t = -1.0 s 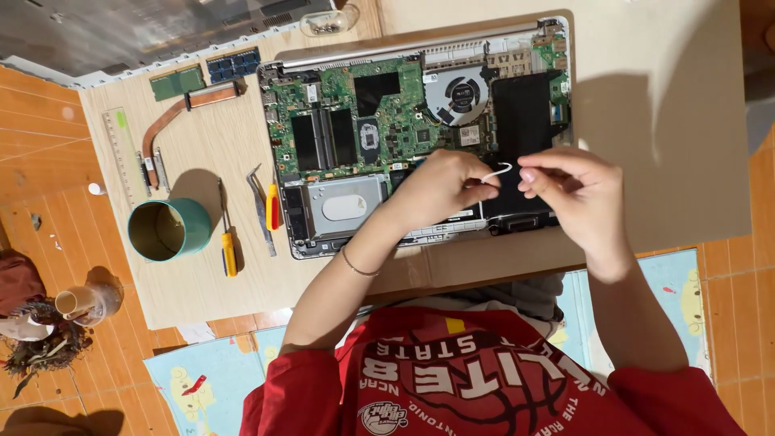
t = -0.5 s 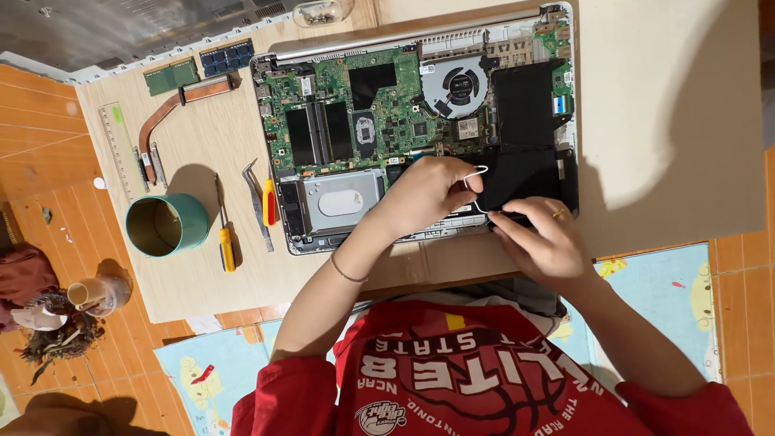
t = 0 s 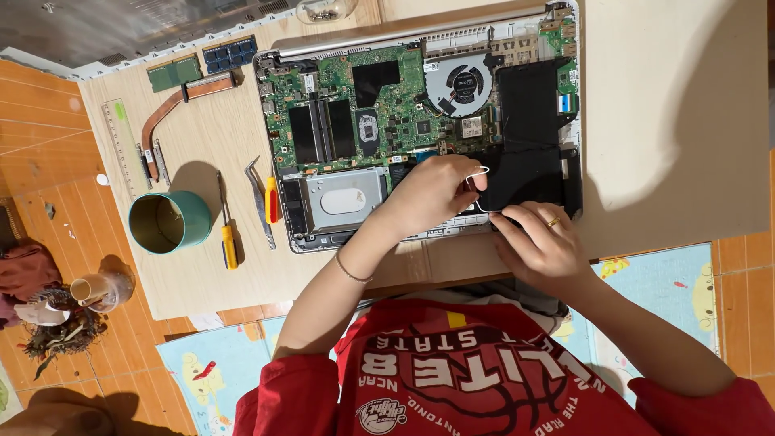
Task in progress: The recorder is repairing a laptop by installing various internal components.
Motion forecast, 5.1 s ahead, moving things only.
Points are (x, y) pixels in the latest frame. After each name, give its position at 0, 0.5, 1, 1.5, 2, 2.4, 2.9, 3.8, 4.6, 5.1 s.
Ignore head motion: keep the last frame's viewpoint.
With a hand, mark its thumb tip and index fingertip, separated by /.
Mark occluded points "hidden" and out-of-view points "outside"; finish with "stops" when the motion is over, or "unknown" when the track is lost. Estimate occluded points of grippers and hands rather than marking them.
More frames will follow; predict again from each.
thin white cable: (470, 188) (477, 179) (475, 172) (469, 185) (470, 185) (476, 184) (478, 183) (469, 190) (473, 183) (473, 190)
yellow and blue handled screwdriver: (226, 229) (226, 229) (218, 218) (234, 235) (368, 229) (411, 227) (405, 237) (442, 241) (459, 208) (461, 217)
left hand: (474, 197)/(477, 188) (479, 195)/(484, 166) (243, 224)/(235, 222) (239, 239)/(231, 228) (353, 263)/(369, 217) (404, 247)/(402, 229) (398, 241)/(399, 228) (465, 234)/(457, 220) (483, 207)/(471, 202) (483, 217)/(473, 212)
right hand: (499, 238)/(496, 215) (492, 232)/(493, 216) (487, 209)/(485, 195) (470, 184)/(472, 181) (482, 205)/(472, 195) (478, 219)/(471, 204) (483, 218)/(475, 209) (509, 246)/(503, 228) (517, 244)/(528, 220) (538, 229)/(562, 200)

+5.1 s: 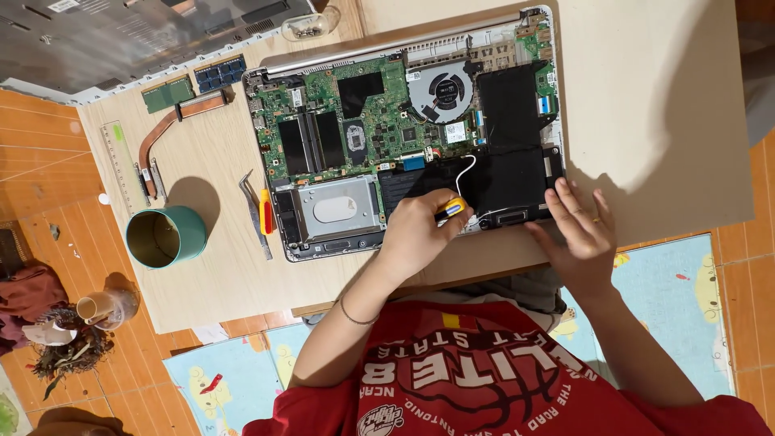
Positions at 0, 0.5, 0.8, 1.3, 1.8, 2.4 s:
thin white cable: (459, 185) (462, 179) (457, 195) (454, 197) (465, 204) (475, 184)
left hand: (470, 212)/(461, 207) (476, 201)/(464, 198) (460, 216)/(453, 203) (455, 222)/(447, 208) (455, 221)/(449, 206) (465, 208)/(465, 188)
right hand: (529, 221)/(550, 192) (536, 225)/(545, 200) (528, 233)/(538, 208) (521, 236)/(520, 206) (512, 241)/(490, 215) (505, 236)/(475, 219)

